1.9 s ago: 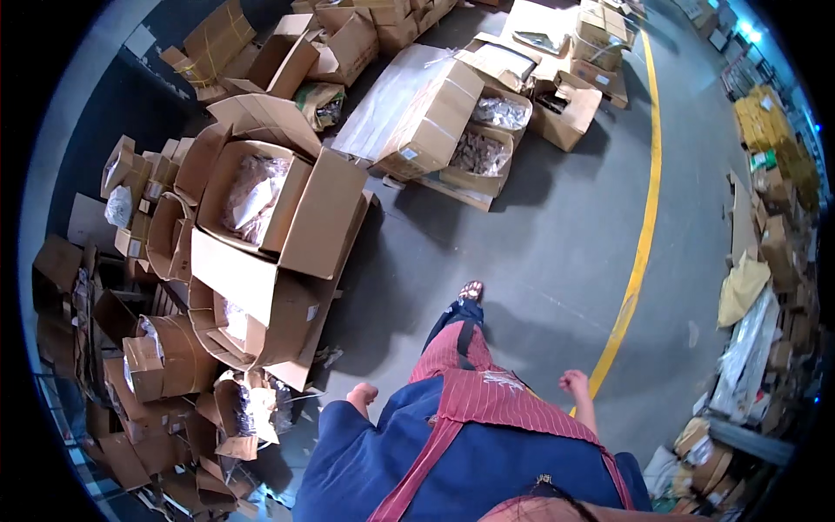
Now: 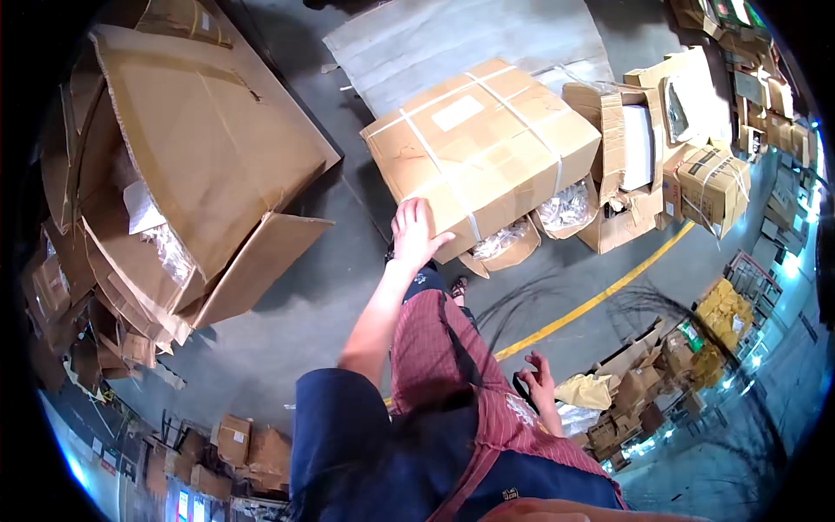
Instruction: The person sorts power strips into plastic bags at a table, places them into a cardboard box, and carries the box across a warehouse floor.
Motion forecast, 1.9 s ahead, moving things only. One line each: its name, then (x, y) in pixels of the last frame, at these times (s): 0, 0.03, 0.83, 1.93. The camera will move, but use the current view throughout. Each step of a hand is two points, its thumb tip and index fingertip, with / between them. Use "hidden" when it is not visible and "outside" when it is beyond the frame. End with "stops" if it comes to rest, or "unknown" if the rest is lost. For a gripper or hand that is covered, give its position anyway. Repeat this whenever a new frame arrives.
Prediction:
left hand: (451, 236)/(420, 200) (453, 235)/(423, 198) (472, 218)/(454, 190) (445, 164)/(427, 153)
right hand: (527, 371)/(535, 353) (524, 371)/(533, 352) (511, 372)/(509, 365) (504, 368)/(501, 362)

